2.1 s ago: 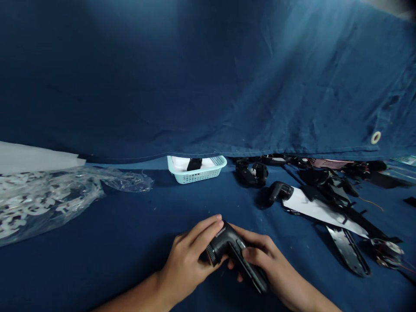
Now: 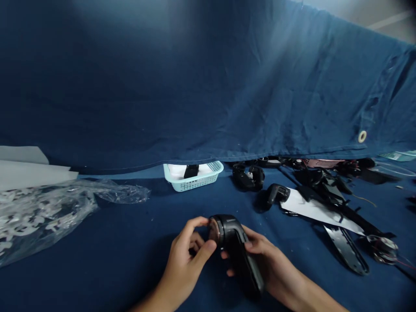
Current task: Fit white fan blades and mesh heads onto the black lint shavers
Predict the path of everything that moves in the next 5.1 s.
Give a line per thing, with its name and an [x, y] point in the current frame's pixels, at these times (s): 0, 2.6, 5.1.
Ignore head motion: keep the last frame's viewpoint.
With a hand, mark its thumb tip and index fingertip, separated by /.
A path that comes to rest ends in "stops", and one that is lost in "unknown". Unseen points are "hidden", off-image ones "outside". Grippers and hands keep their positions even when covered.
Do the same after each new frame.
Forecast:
black lint shaver with mesh head: [237, 248] [234, 283] [220, 273]
left hand: [214, 240]/[209, 225] outside/[235, 246] [36, 261]/[40, 256]
right hand: [244, 245]/[228, 226] [239, 251]/[217, 296] [235, 251]/[222, 248]

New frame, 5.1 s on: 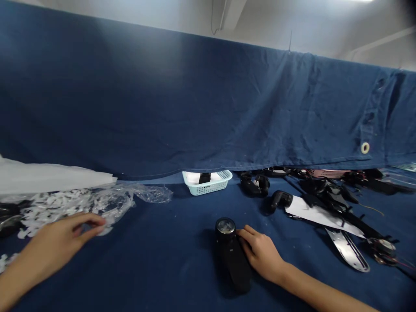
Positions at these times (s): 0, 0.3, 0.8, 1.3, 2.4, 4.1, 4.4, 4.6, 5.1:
black lint shaver with mesh head: [232, 253] [232, 253] [232, 253] [229, 247] [219, 235] [190, 182] [195, 186] [194, 186] [197, 192]
white fan blade: hidden [186, 250] [214, 217] [202, 223] hidden hidden hidden hidden hidden
left hand: [112, 229]/[111, 228] [187, 248]/[186, 237] [211, 217]/[212, 215] [202, 223]/[205, 223] [154, 207]/[155, 209] [191, 197]/[187, 171] [194, 192]/[188, 173] [197, 191]/[189, 172] [203, 204]/[195, 170]
right hand: [244, 240]/[233, 238] [242, 236]/[237, 233] [247, 219]/[246, 215] [225, 237]/[225, 216] [223, 223]/[221, 205] [201, 193]/[208, 162] [206, 197]/[211, 164] [206, 197]/[210, 165] [214, 194]/[210, 171]

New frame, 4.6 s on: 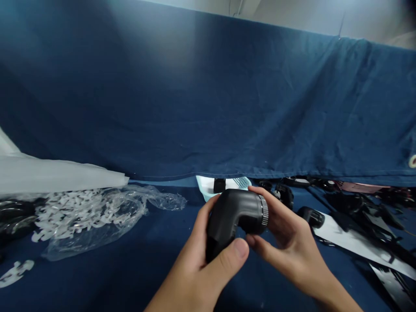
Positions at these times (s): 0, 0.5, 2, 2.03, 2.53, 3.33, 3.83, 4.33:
black lint shaver with mesh head: [231, 218] [234, 225] [228, 218] [227, 217] [228, 215] [227, 219] [232, 226] [225, 230]
left hand: [244, 239]/[222, 196] [246, 248]/[230, 196] [226, 211]/[222, 197] [228, 213]/[220, 196] [241, 228]/[218, 194] [215, 220]/[194, 185] [242, 257]/[220, 205] [228, 213]/[226, 212]
right hand: [247, 236]/[249, 189] [256, 232]/[248, 196] [252, 244]/[246, 212] [252, 242]/[246, 209] [255, 245]/[240, 207] [247, 253]/[234, 214] [254, 244]/[245, 197] [236, 242]/[230, 206]

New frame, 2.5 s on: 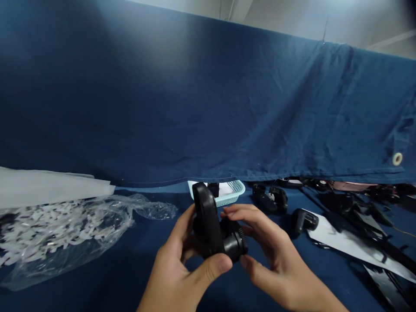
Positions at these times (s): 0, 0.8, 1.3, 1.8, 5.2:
black lint shaver with mesh head: [214, 231] [213, 236] [219, 243] [212, 248] [207, 253]
left hand: [229, 246]/[206, 205] [200, 237]/[180, 196] [232, 278]/[208, 217] [216, 227]/[216, 223] unknown
right hand: [246, 261]/[229, 221] [237, 272]/[221, 229] [244, 263]/[233, 208] [225, 261]/[219, 218] [230, 249]/[233, 201]

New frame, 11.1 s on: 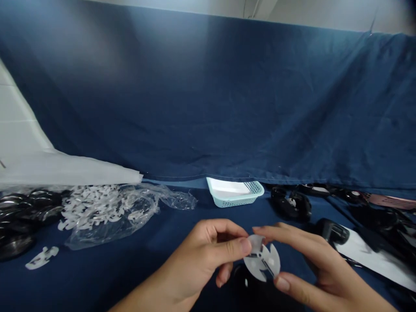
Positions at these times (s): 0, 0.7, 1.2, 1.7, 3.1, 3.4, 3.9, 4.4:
white fan blade: [262, 258] [262, 267] [259, 269] [272, 286] outside [271, 295] [265, 295] [257, 288]
left hand: [256, 242]/[252, 248] [258, 265]/[254, 248] [264, 288]/[249, 242] [272, 301]/[256, 252] outside/[264, 276] outside/[261, 262] [265, 301]/[254, 261] [272, 298]/[250, 237]
right hand: [277, 277]/[262, 236] [268, 290]/[256, 247] [265, 292]/[252, 255] outside/[257, 271] outside/[269, 307] [276, 307]/[273, 286] [274, 296]/[267, 282] [269, 296]/[256, 281]

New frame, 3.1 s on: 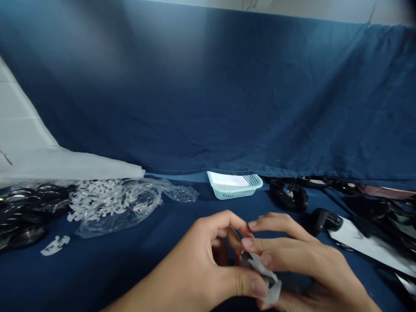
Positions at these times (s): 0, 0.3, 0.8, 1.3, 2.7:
white fan blade: [263, 275] [264, 261] [260, 262] [253, 258] [257, 257]
left hand: [279, 300]/[259, 248] [272, 294]/[256, 237] [260, 265]/[251, 237] [265, 263]/[247, 218] [268, 272]/[250, 221]
right hand: [264, 290]/[262, 268] [269, 271]/[266, 251] [268, 266]/[262, 251] [264, 267]/[251, 251] [269, 275]/[263, 249]

